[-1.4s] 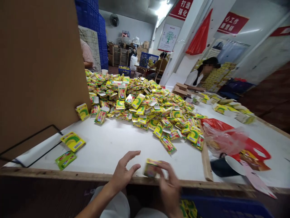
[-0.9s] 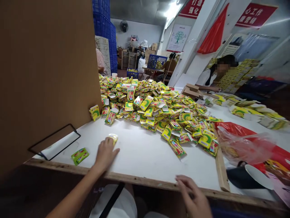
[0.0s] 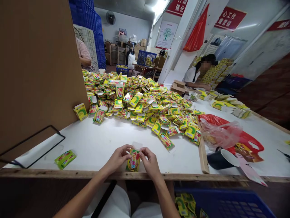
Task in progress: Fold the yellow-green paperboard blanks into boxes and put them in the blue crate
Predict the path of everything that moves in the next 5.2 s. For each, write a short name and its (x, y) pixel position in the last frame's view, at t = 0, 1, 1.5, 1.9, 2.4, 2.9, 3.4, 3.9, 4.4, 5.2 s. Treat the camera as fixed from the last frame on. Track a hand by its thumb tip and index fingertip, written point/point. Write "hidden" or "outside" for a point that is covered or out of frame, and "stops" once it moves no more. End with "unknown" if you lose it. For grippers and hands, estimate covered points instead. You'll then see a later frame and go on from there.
yellow-green paperboard box: (134, 160) (133, 160) (187, 181) hidden hidden hidden hidden hidden hidden hidden
yellow-green paperboard box: (99, 116) (99, 116) (99, 116) (122, 123) (130, 164) stops
yellow-green paperboard box: hidden hidden hidden hidden hidden hidden hidden (146, 147) (154, 158) (161, 161)
yellow-green paperboard box: hidden hidden hidden hidden hidden hidden (136, 126) (137, 140) (133, 142) (133, 142)
bunch of yellow-green paperboard blanks: (134, 111) (134, 111) (134, 111) (134, 111) (130, 108) (131, 111) (129, 128) (131, 127) (139, 127) (139, 127)
left hand: (134, 157)/(135, 151) (134, 150)/(135, 151) (115, 125)/(113, 119) (124, 125)/(122, 118) (116, 102)/(111, 100) unknown
right hand: (140, 152)/(139, 154) (138, 150)/(137, 152) (185, 169)/(184, 168) (154, 147)/(152, 148) (136, 94)/(139, 94) (134, 100)/(140, 96) (136, 117)/(137, 110) (148, 126)/(149, 120) (161, 159)/(156, 153) (168, 158)/(169, 154)

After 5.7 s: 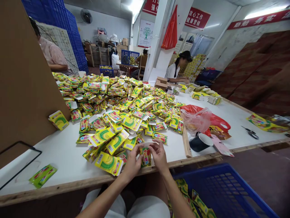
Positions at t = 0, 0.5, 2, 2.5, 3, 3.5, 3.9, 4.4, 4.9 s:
yellow-green paperboard box: (107, 162) (107, 162) (136, 152) (141, 156) (145, 156) (149, 156) (149, 156) (181, 168) hidden
yellow-green paperboard box: (130, 143) (130, 143) (130, 143) (130, 143) (130, 143) (130, 143) (130, 143) (133, 143) (146, 149)
left hand: (143, 155)/(145, 145) (145, 149)/(147, 147) (141, 152)/(141, 146) (139, 154)/(139, 146) (143, 152)/(144, 146) (149, 150)/(151, 148) (148, 148)/(151, 147) (135, 152)/(137, 143) (139, 161)/(139, 156)
right hand: (150, 146)/(149, 143) (149, 148)/(148, 146) (140, 154)/(142, 146) (148, 153)/(149, 148) (150, 148)/(149, 147) (152, 148)/(150, 147) (152, 147)/(151, 147) (174, 151)/(173, 153) (151, 151)/(146, 143)

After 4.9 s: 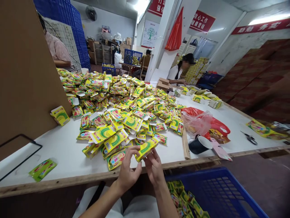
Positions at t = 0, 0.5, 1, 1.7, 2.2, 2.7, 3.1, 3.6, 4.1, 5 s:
yellow-green paperboard box: (147, 148) (150, 149) (146, 149) (146, 154) (144, 155) (144, 155) (144, 156) hidden hidden hidden
yellow-green paperboard box: (160, 139) (160, 139) (160, 139) (160, 139) (160, 139) (160, 139) (160, 139) (160, 139) (164, 143) (144, 156)
left hand: (139, 160)/(140, 155) (143, 162)/(143, 149) (143, 151)/(146, 147) (143, 157)/(145, 145) (142, 149)/(143, 144) (143, 145)/(144, 146) (144, 151)/(146, 147) unknown
right hand: (152, 150)/(147, 142) (153, 152)/(149, 144) (149, 152)/(149, 147) (149, 156)/(152, 144) (147, 145)/(146, 143) (146, 144)/(145, 145) (150, 149)/(149, 148) (167, 143)/(168, 144) (169, 142)/(170, 143) (149, 147)/(148, 143)

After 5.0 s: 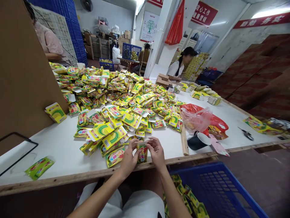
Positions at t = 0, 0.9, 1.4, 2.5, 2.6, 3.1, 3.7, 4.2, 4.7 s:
yellow-green paperboard box: (142, 153) (157, 157) hidden hidden hidden hidden hidden hidden hidden
yellow-green paperboard box: (114, 137) (114, 137) (119, 132) (141, 154) (141, 154) (140, 155) hidden hidden hidden
yellow-green paperboard box: hidden hidden hidden (110, 145) (110, 145) (110, 145) (119, 142) (143, 153) (142, 153)
left hand: (141, 149)/(142, 142) (134, 146)/(134, 137) (121, 135)/(120, 129) (140, 147)/(142, 146) (140, 146)/(141, 143) (140, 150)/(143, 147) (124, 144)/(119, 133) (141, 150)/(140, 145) (142, 148)/(144, 145)
right hand: (148, 144)/(147, 140) (162, 149)/(159, 148) (156, 153)/(154, 152) (144, 146)/(142, 145) (144, 145)/(142, 143) (145, 148)/(143, 147) (162, 157)/(160, 155) (148, 150)/(150, 145) (146, 144)/(144, 145)

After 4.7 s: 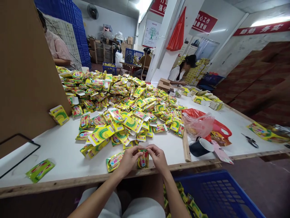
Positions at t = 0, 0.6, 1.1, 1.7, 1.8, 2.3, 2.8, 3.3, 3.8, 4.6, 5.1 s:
yellow-green paperboard box: (115, 162) (115, 162) (115, 162) (115, 162) (115, 162) (115, 162) (115, 162) (115, 162) (115, 162) (129, 155) (141, 161)
left hand: (143, 153)/(145, 150) (142, 154)/(142, 147) (140, 153)/(141, 146) (143, 150)/(145, 149) (143, 150)/(145, 149) (143, 154)/(142, 146) (143, 154)/(145, 152) (143, 157)/(144, 151) (142, 158)/(140, 146) (130, 160)/(127, 147) (138, 157)/(140, 150)
right hand: (148, 149)/(145, 150) (148, 150)/(146, 146) (148, 150)/(147, 148) (146, 149)/(145, 149) (147, 149)/(145, 149) (148, 154)/(149, 148) (148, 153)/(147, 151) (148, 156)/(148, 155) (151, 158)/(155, 149) (163, 167)/(162, 162) (147, 154)/(148, 150)

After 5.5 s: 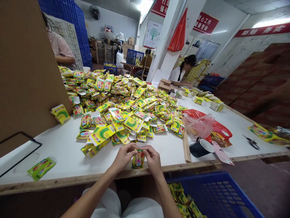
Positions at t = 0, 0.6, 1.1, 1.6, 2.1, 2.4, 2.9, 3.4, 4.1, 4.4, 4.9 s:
yellow-green paperboard box: (102, 134) (102, 134) (102, 134) (102, 134) (104, 133) (125, 145) (134, 159) (133, 158) (133, 158) (134, 159) hidden
yellow-green paperboard box: (117, 115) (117, 115) (117, 115) (117, 115) (117, 115) (117, 115) (117, 115) (117, 115) (117, 115) (117, 115) (124, 139)
left hand: (138, 151)/(140, 150) (139, 151)/(140, 152) (138, 151)/(139, 149) (138, 152)/(139, 150) (106, 139)/(102, 128) (125, 152)/(124, 141) (132, 155)/(134, 150) (133, 153)/(135, 150) (133, 150)/(135, 149) (131, 153)/(133, 150) (123, 145)/(117, 135)
right hand: (144, 150)/(141, 151) (142, 153)/(142, 152) (142, 149)/(141, 149) (141, 152)/(140, 150) (182, 164)/(179, 161) (139, 161)/(139, 150) (140, 155)/(141, 150) (139, 151)/(137, 150) (138, 149)/(136, 149) (140, 152)/(138, 152) (158, 161)/(156, 158)

